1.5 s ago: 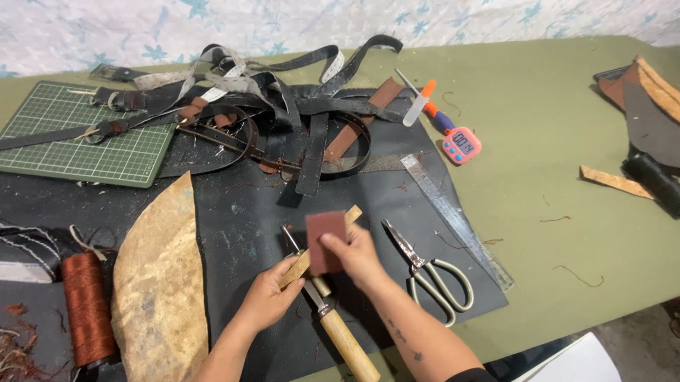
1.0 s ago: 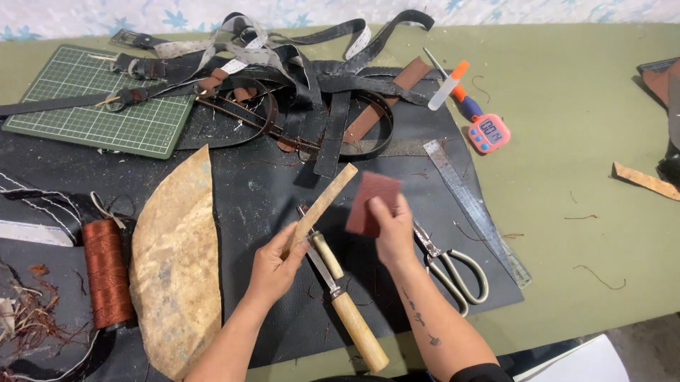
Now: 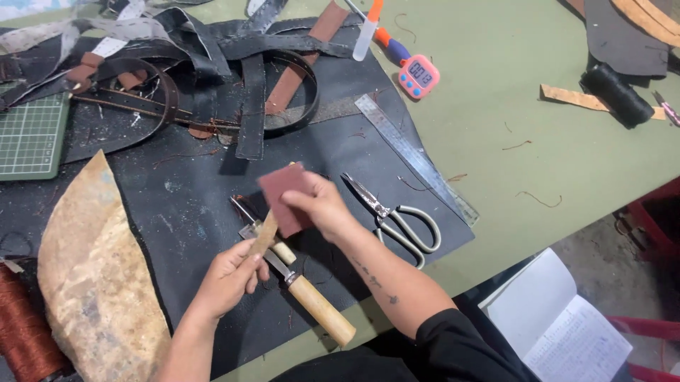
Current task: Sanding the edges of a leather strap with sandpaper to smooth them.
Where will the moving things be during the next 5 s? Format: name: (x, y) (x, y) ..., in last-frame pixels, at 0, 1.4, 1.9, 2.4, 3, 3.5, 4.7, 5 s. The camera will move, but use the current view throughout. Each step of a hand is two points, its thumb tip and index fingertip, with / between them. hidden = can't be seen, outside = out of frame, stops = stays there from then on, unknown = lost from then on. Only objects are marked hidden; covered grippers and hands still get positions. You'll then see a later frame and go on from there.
tan leather strap: (270, 225) (267, 216) (267, 220) (267, 221) (266, 224) (275, 225) (189, 250) (241, 190)
reddish-brown sandpaper: (289, 199) (274, 218) (291, 196) (277, 214) (279, 211) (294, 195) (269, 225) (308, 184)
left hand: (257, 254)/(272, 243) (255, 252)/(266, 235) (256, 251)/(271, 236) (258, 253)/(273, 246) (260, 252)/(272, 251) (262, 253)/(275, 252) (209, 235)/(213, 230) (192, 234)/(195, 224)
right hand: (281, 199)/(278, 187) (266, 216)/(268, 201) (281, 196)/(282, 183) (271, 208)/(270, 197) (276, 204)/(276, 194) (285, 192)/(286, 184) (262, 228)/(262, 208) (298, 183)/(303, 166)

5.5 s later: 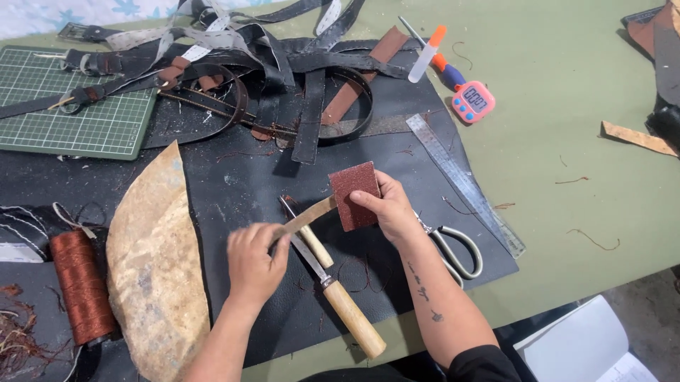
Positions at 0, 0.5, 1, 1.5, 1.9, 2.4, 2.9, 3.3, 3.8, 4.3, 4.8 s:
tan leather strap: (321, 208) (320, 216) (319, 217) (315, 218) (318, 216) (318, 216) (317, 219) (317, 218) (317, 220) (303, 197) (309, 213)
reddish-brown sandpaper: (356, 196) (343, 202) (340, 204) (341, 204) (346, 200) (342, 202) (328, 215) (333, 211) (329, 214) (372, 181) (320, 226)
left hand: (289, 236)/(287, 231) (297, 246)/(303, 237) (295, 246)/(302, 237) (293, 248)/(298, 239) (295, 250)/(299, 239) (297, 249)/(300, 237) (296, 249)/(298, 235) (297, 251)/(300, 236) (296, 250)/(299, 236) (289, 238)/(281, 221) (288, 240)/(296, 259)
right hand: (347, 194)/(351, 179) (332, 201)/(337, 195) (331, 199)/(337, 196) (334, 198)/(336, 192) (335, 196)/(339, 191) (334, 197)/(336, 193) (318, 210)/(321, 205) (324, 206)/(327, 201) (325, 204)/(328, 201) (376, 173)/(374, 171) (312, 225)/(319, 193)

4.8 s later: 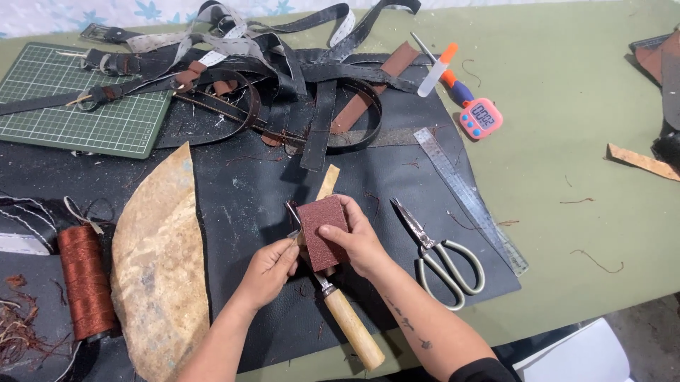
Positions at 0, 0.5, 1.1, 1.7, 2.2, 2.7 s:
tan leather strap: (314, 219) (315, 221) (323, 230) (319, 223) (322, 218) (315, 216)
reddish-brown sandpaper: (324, 232) (326, 232) (341, 217) (321, 235) (324, 232) (350, 239)
left hand: (292, 245)/(298, 264) (297, 253)/(304, 262) (303, 257)/(314, 256) (303, 261)/(303, 228) (300, 250)/(301, 233) (289, 248)/(285, 225)
right hand: (317, 231)/(325, 200) (319, 226)/(324, 215) (335, 212)/(338, 203) (316, 226)/(320, 214) (313, 232)/(320, 216) (367, 227)/(378, 198)

